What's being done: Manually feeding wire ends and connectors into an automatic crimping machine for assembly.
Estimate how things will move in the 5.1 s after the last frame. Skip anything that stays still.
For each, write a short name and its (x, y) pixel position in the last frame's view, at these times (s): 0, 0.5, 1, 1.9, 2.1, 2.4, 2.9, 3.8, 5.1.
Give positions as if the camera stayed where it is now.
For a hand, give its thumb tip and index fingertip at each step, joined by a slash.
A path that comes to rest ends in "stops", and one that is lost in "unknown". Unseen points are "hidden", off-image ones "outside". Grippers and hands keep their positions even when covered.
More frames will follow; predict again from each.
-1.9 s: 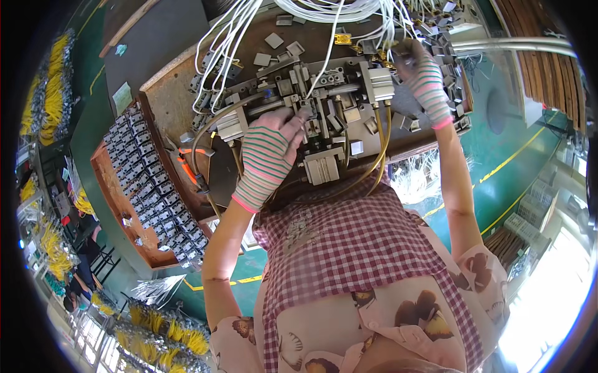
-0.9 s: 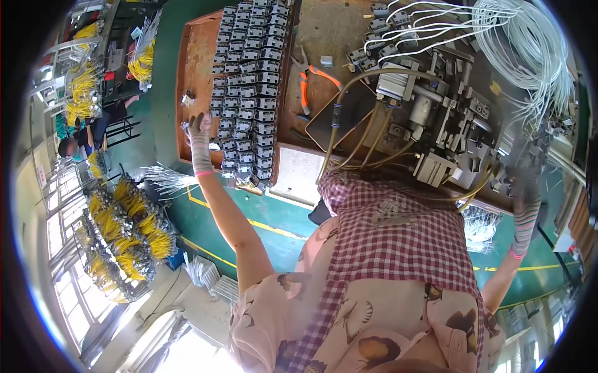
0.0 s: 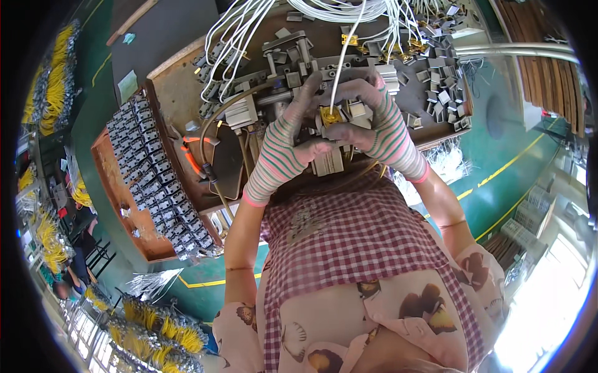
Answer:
white cable with yellow connector: (331, 114) (322, 120) (314, 94) (317, 89) (300, 70) hidden hidden hidden hidden
gray connector housing: (317, 123) (321, 135) (314, 103) (317, 102) (299, 107) hidden hidden hidden hidden
white cable with yellow connector: hidden hidden hidden hidden hidden hidden hidden (327, 114) (315, 90)
gray connector housing: hidden hidden hidden hidden hidden hidden hidden (318, 128) (316, 104)
left hand: (337, 152)/(311, 79) (331, 151)/(310, 98) (313, 125)/(305, 95) (331, 108)/(315, 71) (315, 74)/(311, 76) (150, 86)/(138, 76) (147, 201)/(142, 199) (328, 139)/(317, 87) (302, 129)/(317, 101)
right hand: (329, 135)/(329, 97) (327, 150)/(322, 100) (324, 116)/(318, 78) (394, 47)/(409, 40) (425, 52)/(433, 47) (452, 102)/(453, 73) (432, 93)/(430, 80) (328, 136)/(332, 92) (396, 57)/(405, 51)

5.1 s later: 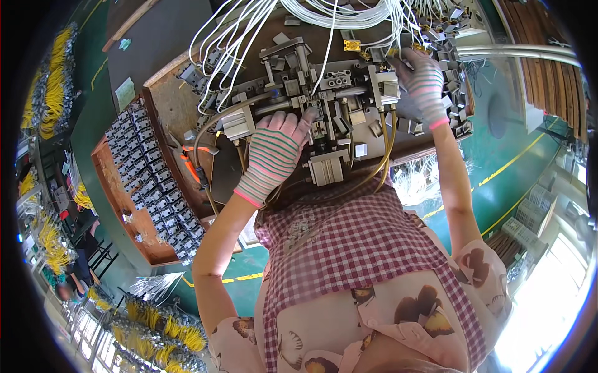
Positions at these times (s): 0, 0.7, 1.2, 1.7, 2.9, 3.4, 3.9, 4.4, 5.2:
white cable with yellow connector: (311, 98) (203, 102) hidden hidden hidden hidden hidden hidden hidden
gray connector housing: (313, 112) (199, 131) hidden hidden hidden hidden hidden hidden hidden
white cable with yellow connector: hidden hidden hidden (321, 126) (318, 101) (310, 96) (312, 96) (188, 23) hidden
gray connector housing: hidden hidden hidden (227, 165) (318, 117) (311, 112) (311, 108) hidden hidden
white cable with yellow connector: hidden hidden hidden hidden hidden hidden hidden (386, 33) (408, 75)
left hand: (299, 138)/(313, 109) (202, 72)/(206, 62) (146, 216)/(136, 214) (253, 180)/(214, 131) (319, 128)/(294, 99) (303, 135)/(313, 112) (317, 116)/(308, 88) (190, 26)/(187, 26) (127, 209)/(122, 206)
right hand: (395, 61)/(404, 55) (418, 116)/(410, 103) (419, 95)/(402, 67) (326, 142)/(327, 108) (328, 136)/(319, 91) (377, 77)/(386, 59) (380, 45)/(397, 38) (382, 38)/(395, 28) (447, 113)/(444, 83)

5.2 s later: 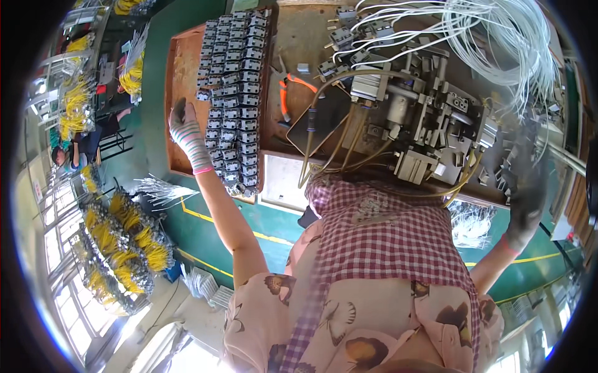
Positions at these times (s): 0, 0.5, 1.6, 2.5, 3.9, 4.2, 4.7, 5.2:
white cable with yellow connector: (502, 133) (501, 165) (438, 147) (434, 133) (441, 109) hidden hidden hidden
gray connector housing: hidden (184, 110) (419, 151) (430, 143) (434, 117) (400, 95) hidden hidden
left hand: (185, 102)/(181, 98) (188, 100)/(188, 97) (417, 163)/(442, 113) (433, 159)/(429, 117) (431, 132)/(443, 93) (428, 65)/(421, 57) (299, 10)/outside (200, 80)/(199, 80)
right hand: (521, 177)/(529, 154) (492, 181)/(492, 179) (426, 167)/(451, 134) (422, 177)/(442, 118) (504, 119)/(505, 115) (495, 102)/(502, 105) (499, 169)/(503, 157) (510, 171)/(513, 160)

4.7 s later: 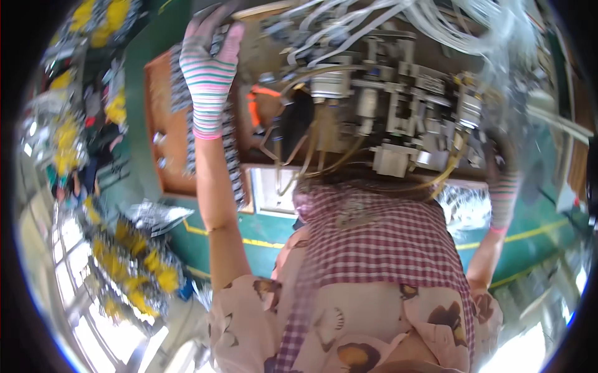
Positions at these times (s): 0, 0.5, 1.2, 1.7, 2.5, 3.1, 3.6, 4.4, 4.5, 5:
white cable with yellow connector: hidden hidden (414, 124) (411, 122) (407, 117) (398, 93) (408, 95) hidden hidden hidden
gray connector housing: hidden hidden (400, 129) (401, 134) (405, 128) (396, 104) (404, 105) hidden hidden hidden
left hand: (243, 25)/(235, 9) (176, 107)/(176, 107) (413, 161)/(402, 88) (408, 160)/(391, 79) (410, 141)/(401, 108) (373, 124)/(395, 104) (393, 115)/(404, 91) (169, 73)/(161, 72) (165, 95)/(160, 95) (153, 106)/(152, 97)
right hand: (489, 147)/(491, 134) (501, 147)/(503, 134) (405, 143)/(419, 113) (404, 141)/(417, 111) (399, 156)/(413, 106) (407, 111)/(421, 84) (475, 69)/(485, 68) (477, 165)/(475, 149) (478, 156)/(476, 145) (502, 159)/(507, 154)

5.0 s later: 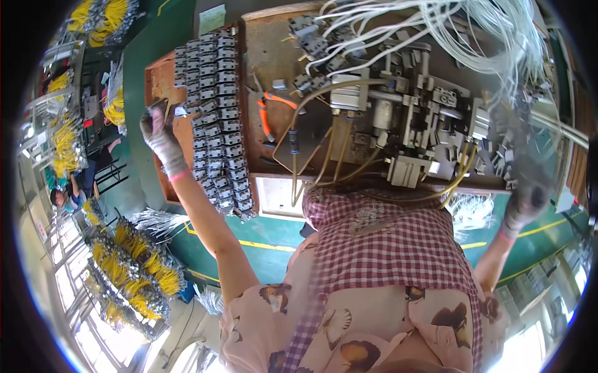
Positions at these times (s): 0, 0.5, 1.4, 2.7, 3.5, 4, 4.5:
white cable with yellow connector: hidden (436, 144) (419, 110) (358, 19) hidden hidden hidden
gray connector housing: (159, 110) (415, 147) (415, 121) hidden hidden hidden hidden
white cable with yellow connector: hidden hidden hidden hidden hidden (478, 154) (434, 145)
gray connector housing: hidden hidden hidden hidden hidden (198, 115) (421, 152)
left hand: (155, 111)/(154, 101) (419, 174)/(411, 105) (407, 142)/(413, 109) (370, 21)/(360, 21) (171, 91)/(165, 92) (184, 133)/(189, 88) (431, 186)/(415, 96)
right hand: (508, 170)/(513, 166) (436, 157)/(444, 133) (416, 131)/(423, 97) (480, 102)/(479, 92) (489, 170)/(490, 156) (473, 171)/(479, 145) (424, 164)/(440, 134)

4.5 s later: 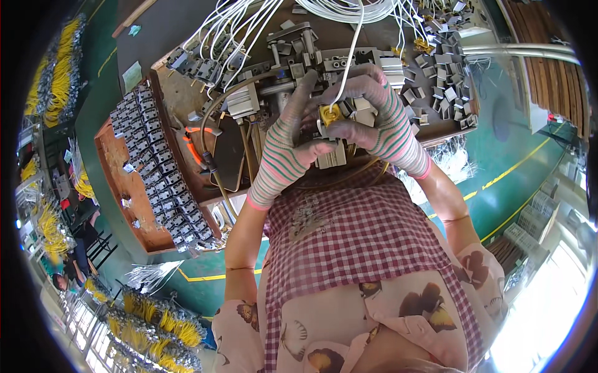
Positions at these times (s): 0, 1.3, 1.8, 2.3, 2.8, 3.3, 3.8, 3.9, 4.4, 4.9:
white cable with yellow connector: (330, 113) (318, 85) (319, 90) (320, 85) hidden hidden hidden hidden hidden hidden
gray connector housing: (321, 126) (318, 97) (318, 101) (319, 94) hidden hidden hidden hidden hidden hidden
white cable with yellow connector: hidden hidden hidden hidden hidden hidden (324, 111) (328, 109) (328, 123) (322, 113)
gray connector housing: hidden hidden hidden hidden hidden hidden (309, 117) (320, 120) (319, 136) (319, 127)
left hand: (337, 155)/(304, 76) (298, 124)/(317, 97) (299, 124)/(315, 101) (332, 88)/(329, 80) (95, 125)/(91, 120) (114, 135)/(111, 136) (321, 144)/(299, 83) (335, 143)/(311, 75) (325, 147)/(320, 94) (331, 145)/(306, 91)
right hand: (329, 136)/(330, 100) (322, 108)/(323, 70) (323, 108)/(321, 67) (407, 53)/(413, 48) (427, 100)/(417, 89) (425, 108)/(424, 85) (324, 132)/(325, 89) (329, 130)/(331, 88) (330, 143)/(335, 102) (330, 131)/(326, 93)

